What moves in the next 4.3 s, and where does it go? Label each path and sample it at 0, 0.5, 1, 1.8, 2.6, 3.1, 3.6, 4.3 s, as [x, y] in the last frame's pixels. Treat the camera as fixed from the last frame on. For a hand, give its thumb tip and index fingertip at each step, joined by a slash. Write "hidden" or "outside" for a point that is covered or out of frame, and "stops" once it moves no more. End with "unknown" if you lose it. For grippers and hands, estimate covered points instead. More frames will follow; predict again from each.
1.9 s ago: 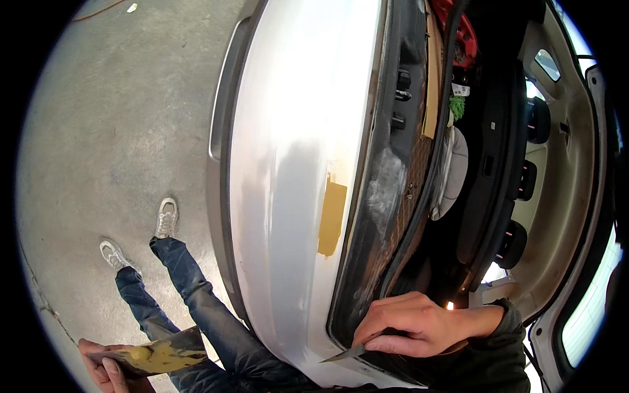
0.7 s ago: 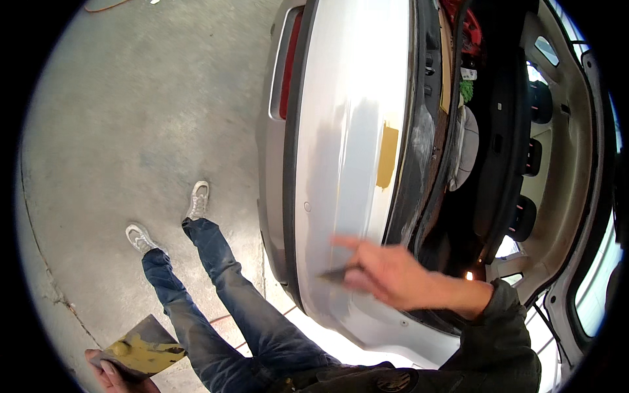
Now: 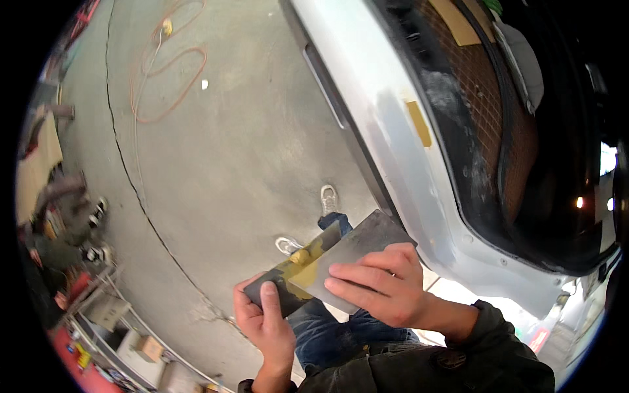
narrow metal putty scraper with yellow filler: [290, 271] [295, 123] [279, 106] [225, 121] [223, 107] stops
wide steel putty spreader: [349, 261] [395, 212] [358, 226] [369, 188] [379, 180] stops
left hand: [265, 285]/[265, 279] [241, 89]/[241, 101] [288, 64]/[285, 68] [236, 97]/[230, 98] [229, 86]/[228, 86] stops
right hand: [356, 294]/[337, 280] [377, 244]/[383, 221] [339, 240]/[357, 218] [349, 173]/[357, 166] [361, 164]/[367, 157] [362, 166]/[370, 160] [369, 168]/[374, 162] [367, 167]/[372, 160]

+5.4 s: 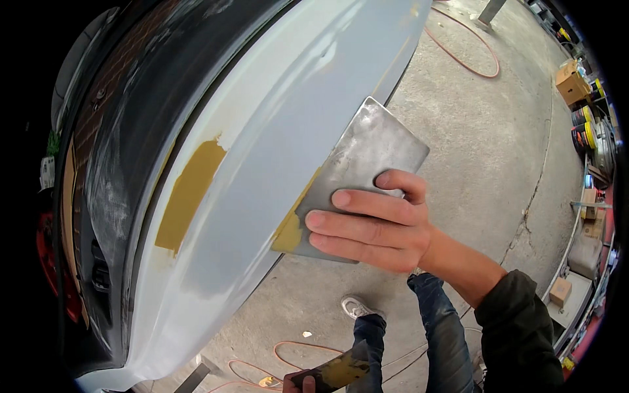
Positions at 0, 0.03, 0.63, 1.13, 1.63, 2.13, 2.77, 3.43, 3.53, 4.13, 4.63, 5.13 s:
narrow metal putty scraper with yellow filler: [333, 370] [334, 369] [332, 370] [334, 365] [364, 351] [417, 325] [465, 309] outside hidden hidden hidden hidden
wide steel putty spreader: [352, 183] [354, 182] [375, 196] [408, 211] [453, 162] [445, 109] [447, 130] [559, 263] [582, 277] hidden hidden hidden
left hand: [309, 374]/[310, 373] [309, 374]/[310, 373] [307, 373]/[308, 370] [306, 370]/[310, 370] [337, 359]/[337, 355] [390, 335]/[389, 332] [434, 327]/[430, 323] outside unknown
right hand: [343, 229]/[325, 232] [345, 226]/[329, 230] [363, 237]/[347, 234] [402, 248]/[389, 245] [449, 195]/[441, 188] [469, 119]/[467, 109] [472, 127]/[474, 123] [570, 248]/[566, 245] [598, 259]/[592, 257] unknown

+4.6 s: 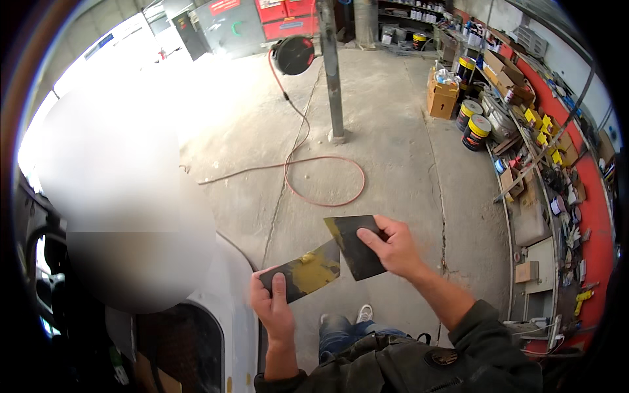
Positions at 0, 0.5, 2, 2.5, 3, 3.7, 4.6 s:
narrow metal putty scraper with yellow filler: [303, 273] [303, 168] [432, 51] [428, 35] [432, 46] [445, 31] [445, 31]
wide steel putty spreader: [357, 245] [335, 166] [443, 54] [453, 46] [451, 40] [452, 29] [450, 34]
left hand: [275, 274]/[277, 271] [299, 165]/[298, 164] [424, 43]/[424, 48] [432, 35]/[434, 37] [442, 48]/[446, 52] [439, 26]/[439, 29] [446, 31]/[444, 30]
right hand: [359, 233]/[367, 238] [337, 153]/[338, 157] [446, 55]/[444, 55] [455, 44]/[457, 48] [451, 38]/[450, 40] [456, 31]/[454, 30] [452, 32]/[450, 33]

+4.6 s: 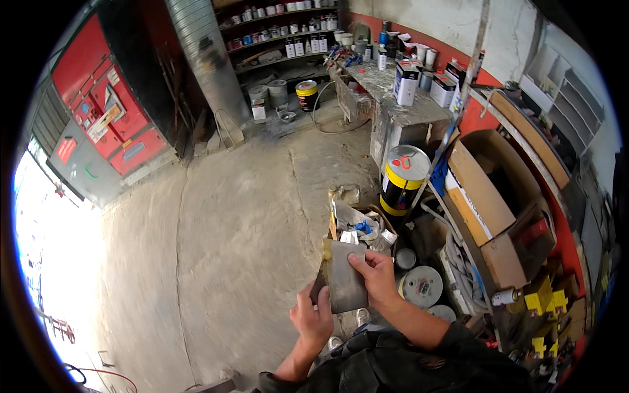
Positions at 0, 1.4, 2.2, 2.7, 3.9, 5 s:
narrow metal putty scraper with yellow filler: [318, 284] [295, 273] [313, 284] [313, 279] [339, 271] [351, 273]
wide steel putty spreader: [345, 275] [333, 236] [368, 284] [351, 267] [365, 240] [366, 246]
left hand: [323, 289]/[314, 283] [270, 270]/[272, 271] [277, 271]/[285, 270] [305, 283]/[303, 286] [323, 268]/[324, 268] [335, 269]/[337, 267]
right hand: [351, 256]/[346, 258] [354, 246]/[332, 246] [331, 277]/[318, 270] [346, 254]/[347, 255] [380, 250]/[371, 241] [373, 247]/[366, 244]

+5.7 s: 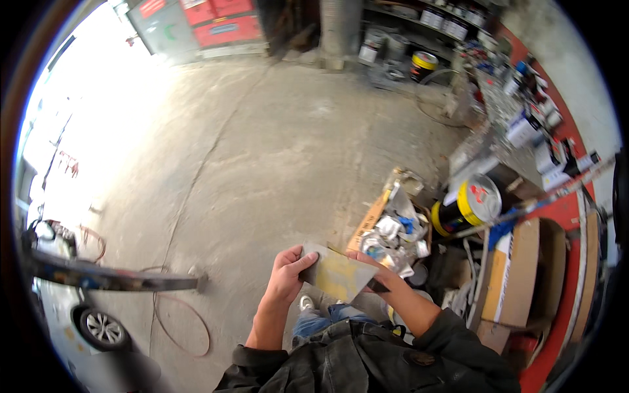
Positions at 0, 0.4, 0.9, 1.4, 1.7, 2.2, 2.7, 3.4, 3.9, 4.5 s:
narrow metal putty scraper with yellow filler: [334, 273] [219, 271] [186, 279] [174, 278] [163, 277] [154, 304] [158, 306] [159, 296] [146, 298] [157, 295]
wide steel putty spreader: [374, 285] [259, 242] [190, 256] [162, 263] [154, 259] [159, 277] [157, 280] [155, 275] [149, 283] [165, 275]
left hand: [315, 253]/[319, 253] [208, 278]/[207, 283] [195, 288]/[182, 274] [179, 277]/[168, 278] [166, 273]/[162, 275] [160, 297]/[153, 293] [162, 298]/[156, 292] [156, 293]/[169, 288] [151, 297]/[150, 301] [160, 285]/[162, 290]
right hand: [341, 257]/[330, 259] [251, 232]/[259, 233] [179, 253]/[180, 252] [155, 266]/[156, 267] [148, 264]/[150, 265] [145, 286]/[152, 279] [147, 284]/[149, 283] [144, 286]/[147, 287] [137, 281]/[141, 288] [154, 276]/[157, 276]

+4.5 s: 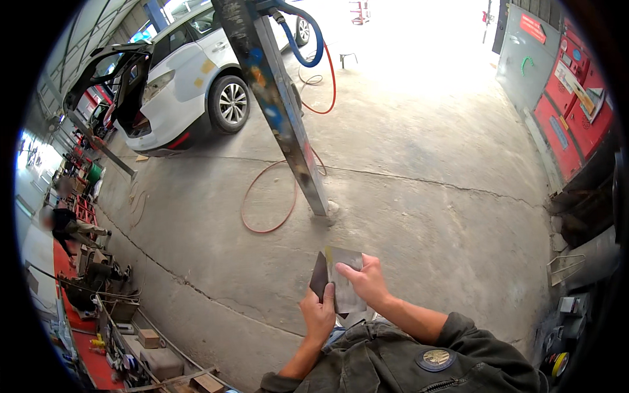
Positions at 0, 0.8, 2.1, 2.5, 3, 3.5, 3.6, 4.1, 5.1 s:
narrow metal putty scraper with yellow filler: [318, 276] [301, 271] [298, 260] [319, 274] [335, 284] [338, 279] [355, 283] [330, 268] [315, 260]
wide steel putty spreader: [346, 279] [333, 285] [346, 287] [358, 302] [365, 307] [369, 301] [329, 284] [358, 298] [333, 261]
left hand: [334, 284]/[326, 277] [296, 267]/[297, 266] [294, 256]/[294, 257] [316, 269]/[312, 272] [330, 275]/[325, 279] [337, 279]/[329, 281] [348, 281]/[339, 281] [327, 266]/[320, 271] [320, 269]/[322, 261]
right hand: [339, 264]/[340, 262] [328, 280]/[326, 275] [325, 283]/[315, 295] [330, 293]/[327, 307] [329, 284]/[324, 299] [335, 273]/[335, 298] [341, 269]/[330, 292] [343, 262]/[341, 276] [326, 241]/[328, 242]

